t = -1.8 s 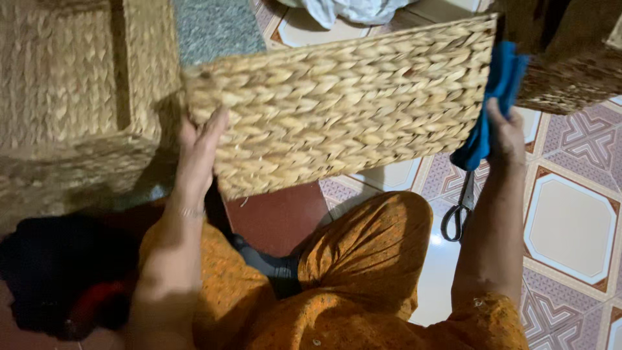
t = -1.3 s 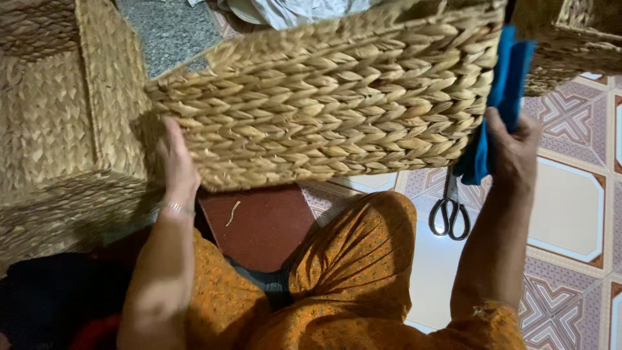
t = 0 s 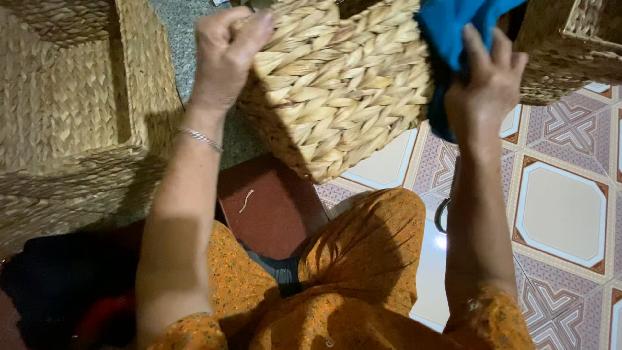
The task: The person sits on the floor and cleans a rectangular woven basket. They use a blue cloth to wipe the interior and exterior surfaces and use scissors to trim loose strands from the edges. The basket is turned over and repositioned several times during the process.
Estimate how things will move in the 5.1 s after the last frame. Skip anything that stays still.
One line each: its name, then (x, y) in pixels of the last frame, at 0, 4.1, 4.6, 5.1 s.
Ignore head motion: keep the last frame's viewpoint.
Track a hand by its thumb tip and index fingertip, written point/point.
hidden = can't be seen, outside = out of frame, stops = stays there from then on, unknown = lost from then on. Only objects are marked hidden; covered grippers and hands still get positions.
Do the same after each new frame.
rectangular woven basket: (335, 83) hidden hidden (311, 54)
blue cloth: (455, 44) hidden hidden (404, 53)
left hand: (267, 16)/(258, 49) (288, 130)/(289, 129) (296, 151)/(297, 160) (277, 147)/(278, 142)

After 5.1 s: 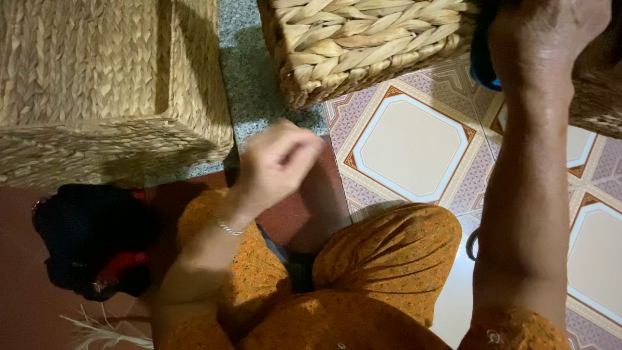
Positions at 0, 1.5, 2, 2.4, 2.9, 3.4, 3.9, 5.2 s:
rectangular woven basket: (369, 44) (433, 39) (381, 29) (388, 38) (369, 25) (383, 19) (334, 35) (359, 48)
blue cloth: (484, 58) (353, 40) (539, 36) outside (482, 4) (541, 42) (511, 30) (467, 21)
left hand: (314, 146)/(316, 140) (321, 76)/(298, 21) (358, 107)/(294, 18) (351, 109)/(309, 48) (357, 115)/(300, 33) (309, 113)/(242, 47) (217, 105)/(237, 86) (286, 110)/(230, 74)
right hand: (541, 22)/outside (360, 90)/(349, 64) (570, 47)/(581, 7) (417, 38)/outside (522, 10)/outside (544, 34)/(531, 28) (491, 58)/(496, 34) (484, 46)/(480, 19)

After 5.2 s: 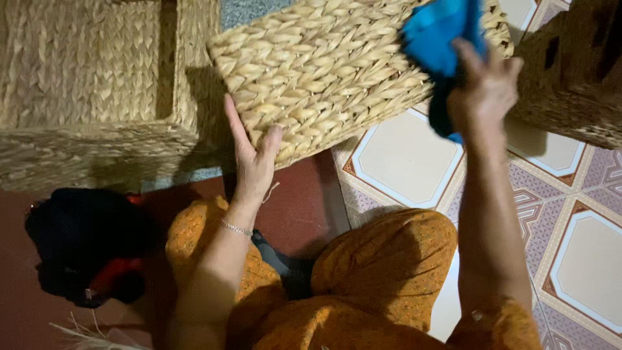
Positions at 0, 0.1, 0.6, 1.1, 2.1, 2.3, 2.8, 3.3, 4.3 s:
rectangular woven basket: (345, 73) (342, 72) (369, 73) (352, 88) (346, 72) (339, 70) (360, 66) (339, 74) (355, 81)
blue cloth: (442, 51) (470, 50) (254, 102) (505, 30) (473, 30) (466, 26) (288, 85) (464, 35) (493, 40)
left hand: (277, 128)/(226, 93) (278, 128)/(227, 94) (284, 155)/(245, 118) (293, 164)/(238, 124) (298, 157)/(232, 93) (293, 151)/(230, 87) (284, 155)/(229, 90) (292, 160)/(227, 91) (304, 175)/(242, 104)
right hand: (458, 73)/(454, 50) (485, 61)/(485, 34) (273, 153)/(247, 126) (508, 45)/(511, 8) (493, 50)/(480, 19) (478, 47)/(471, 14) (313, 106)/(302, 88) (477, 57)/(481, 24) (509, 40)/outside

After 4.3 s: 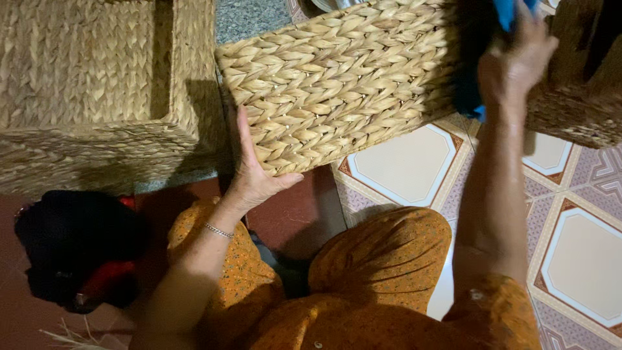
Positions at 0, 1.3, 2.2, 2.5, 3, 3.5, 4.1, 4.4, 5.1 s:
rectangular woven basket: (350, 83) (357, 70) (339, 74) (337, 76) (348, 68) (326, 74) (344, 71) (321, 69) (350, 50)
blue cloth: (483, 44) (340, 46) (508, 63) (466, 44) (281, 110) (467, 72) (292, 91) (423, 50) (372, 53)
left hand: (301, 175)/(239, 105) (290, 160)/(231, 99) (285, 154)/(227, 85) (286, 157)/(229, 89) (282, 148)/(239, 91) (278, 129)/(220, 60) (249, 111)/(208, 65) (255, 97)/(212, 48) (229, 88)/(226, 63)
right hand: (498, 43)/(507, 3) (357, 91)/(343, 69) (511, 60)/(556, 18) (462, 62)/(490, 34) (293, 153)/(276, 131) (481, 61)/(489, 31) (326, 119)/(297, 94) (455, 64)/(451, 28) (377, 71)/(379, 45)

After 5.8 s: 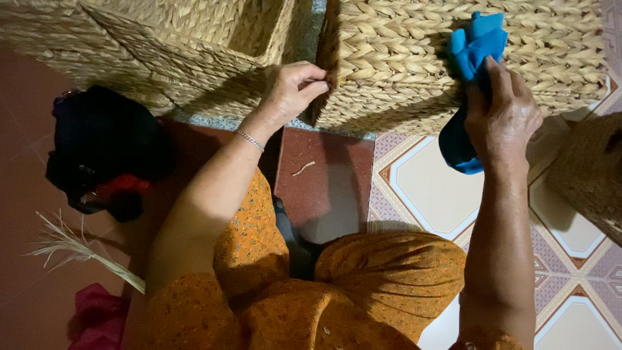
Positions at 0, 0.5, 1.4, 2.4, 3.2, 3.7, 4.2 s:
rectangular woven basket: (447, 60) (448, 55) (461, 83) (458, 107) (444, 116) (432, 124) (439, 122)
blue cloth: (474, 70) (473, 70) (356, 112) (395, 96) (600, 158) (484, 80) (517, 95)
left hand: (326, 84)/(324, 77) (330, 78)/(324, 78) (343, 104)/(315, 57) (331, 116)/(307, 75) (340, 130)/(315, 75) (327, 107)/(300, 76) (335, 109)/(315, 78)
right hand: (476, 89)/(488, 66) (478, 92)/(487, 68) (373, 163)/(368, 125) (396, 144)/(399, 112) (605, 158)/outside (469, 123)/(477, 96) (497, 136)/(507, 109)

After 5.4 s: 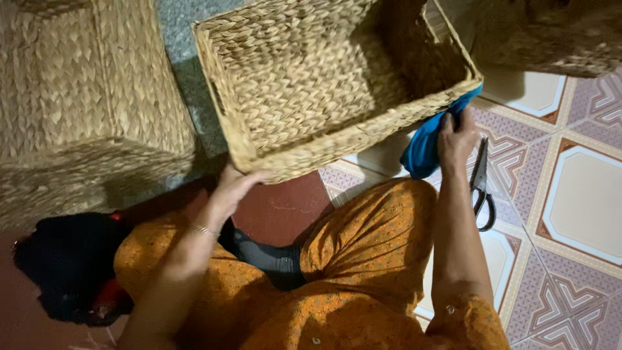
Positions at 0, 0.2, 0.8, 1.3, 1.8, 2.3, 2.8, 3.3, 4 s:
rectangular woven basket: (335, 78) (335, 88) (331, 92) (333, 87) (337, 91) (336, 98) (341, 98) (342, 98) (335, 93)
blue cloth: (430, 136) (456, 132) (339, 138) (348, 160) (388, 122) (386, 154) (425, 144) (421, 147) (453, 136)
left hand: (271, 172)/(259, 144) (279, 183)/(268, 153) (282, 189)/(274, 162) (280, 185)/(252, 149) (284, 183)/(236, 141) (289, 178)/(261, 146) (328, 161)/(328, 149) (328, 156)/(323, 157) (328, 159)/(319, 158)
right hand: (449, 116)/(460, 100) (473, 125)/(487, 109) (349, 170)/(330, 140) (366, 157)/(356, 135) (391, 136)/(381, 115) (409, 147)/(422, 124) (454, 144)/(472, 134) (446, 141)/(462, 131) (476, 132)/(500, 117)

